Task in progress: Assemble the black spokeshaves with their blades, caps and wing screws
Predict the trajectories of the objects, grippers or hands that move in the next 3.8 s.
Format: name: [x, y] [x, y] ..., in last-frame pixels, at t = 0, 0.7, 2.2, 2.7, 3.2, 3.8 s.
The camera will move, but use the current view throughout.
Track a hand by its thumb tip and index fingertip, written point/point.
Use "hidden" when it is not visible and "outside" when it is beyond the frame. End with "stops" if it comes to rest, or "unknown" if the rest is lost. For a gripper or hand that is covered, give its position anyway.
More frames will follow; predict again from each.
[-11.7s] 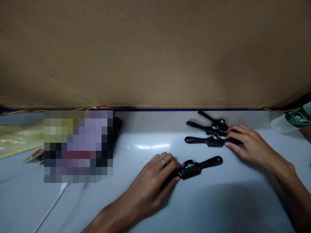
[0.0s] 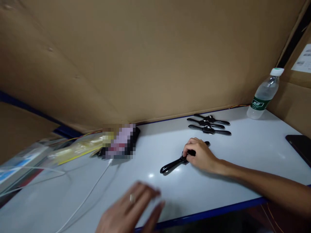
black spokeshave: [187, 157] [186, 159] [181, 152] [184, 158] [182, 158] [185, 160]
left hand: [164, 191]/[167, 183] [182, 163]/[180, 163] [170, 160]/[171, 167] [174, 166]/[178, 165] stops
right hand: [188, 155]/[185, 157] [186, 154]/[185, 157] [191, 148]/[186, 151] [183, 154]/[185, 158] [181, 155]/[183, 160] [183, 156]/[184, 157]

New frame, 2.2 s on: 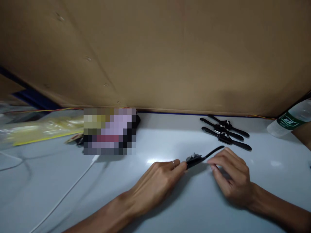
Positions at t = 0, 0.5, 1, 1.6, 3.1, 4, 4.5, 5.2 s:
black spokeshave: [193, 161] [197, 172] [197, 171] [199, 172] [203, 185] [165, 130] [169, 128] [168, 131]
black spokeshave: [225, 138] [225, 138] [225, 138] [225, 138] [225, 138] [226, 141] [217, 151] [199, 189]
steel spokeshave blade: hidden hidden hidden [196, 168] [207, 159] stops
black spokeshave cap: hidden hidden hidden [198, 168] [210, 152] stops
silver wing screw: [194, 155] hidden hidden hidden [208, 147] [215, 148] stops
silver wing screw: hidden hidden hidden hidden hidden [229, 138] [219, 147] [200, 183]
left hand: [180, 170]/[179, 179] [182, 177]/[187, 177] [185, 178]/[188, 176] [183, 176]/[188, 176] [185, 184]/[184, 185] [160, 137]/[156, 138] [169, 145]/[174, 134] [196, 203]/[196, 176]
right hand: [214, 165]/[209, 167] [198, 167]/[199, 172] [197, 168]/[198, 175] [197, 168]/[198, 170] [208, 153]/[209, 153] [239, 152]/[238, 151] [234, 163]/[234, 163] [204, 185]/[198, 183]

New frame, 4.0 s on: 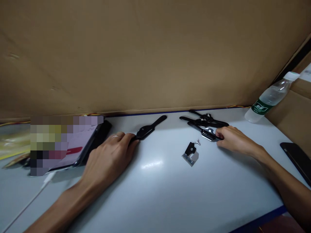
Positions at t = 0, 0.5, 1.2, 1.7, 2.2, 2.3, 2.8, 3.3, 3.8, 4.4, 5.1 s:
black spokeshave: [209, 134] [198, 145] [176, 187] [174, 186] [175, 182] [175, 181] [173, 182] [178, 181] [178, 181] [178, 177] [175, 176]
silver wing screw: [210, 130] [200, 141] [180, 180] [180, 179] [179, 179] [179, 178] [175, 180] [180, 177] [181, 179] [182, 173] hidden
left hand: [136, 141]/[133, 142] [143, 148]/[148, 135] [178, 200]/[178, 174] [176, 200]/[179, 173] [175, 194]/[179, 171] [174, 193]/[179, 170] [174, 192]/[179, 171] [174, 193]/[179, 171] [174, 193]/[178, 172] [173, 189]/[178, 171] [171, 182]/[165, 184]
right hand: [221, 142]/[220, 141] [215, 153]/[215, 153] [184, 182]/[179, 180] [187, 182]/[176, 183] [196, 177]/[179, 184] [194, 179]/[179, 186] [191, 186]/[180, 196] [190, 181]/[182, 189] [189, 181]/[181, 188] [184, 190]/[185, 199] [188, 172]/[178, 178]

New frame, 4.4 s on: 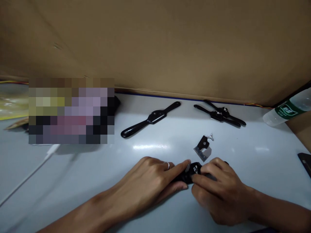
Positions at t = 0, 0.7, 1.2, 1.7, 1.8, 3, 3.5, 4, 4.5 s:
black spokeshave: [193, 173] [188, 170] [191, 158] [188, 159] [189, 160] [186, 162] [187, 160] [189, 154] [192, 158]
steel spokeshave blade: hidden hidden hidden hidden hidden [188, 160] [187, 158] [190, 159] [196, 157]
silver wing screw: [195, 169] hidden hidden hidden hidden hidden hidden [208, 178] [208, 178]
left hand: [187, 184]/[188, 165] [181, 175]/[174, 175] [172, 167]/[171, 177] [174, 166]/[172, 174] [176, 167]/[174, 174] [177, 169]/[173, 174] [176, 168]/[172, 171] [174, 161]/[170, 166] [174, 165]/[169, 170]
right hand: [199, 188]/[197, 196] [202, 168]/[190, 172] [197, 167]/[190, 170] [194, 163]/[192, 168] [200, 163]/[189, 166] [194, 162]/[190, 165] [193, 160]/[188, 154] [202, 163]/[194, 163] [205, 168]/[194, 166]

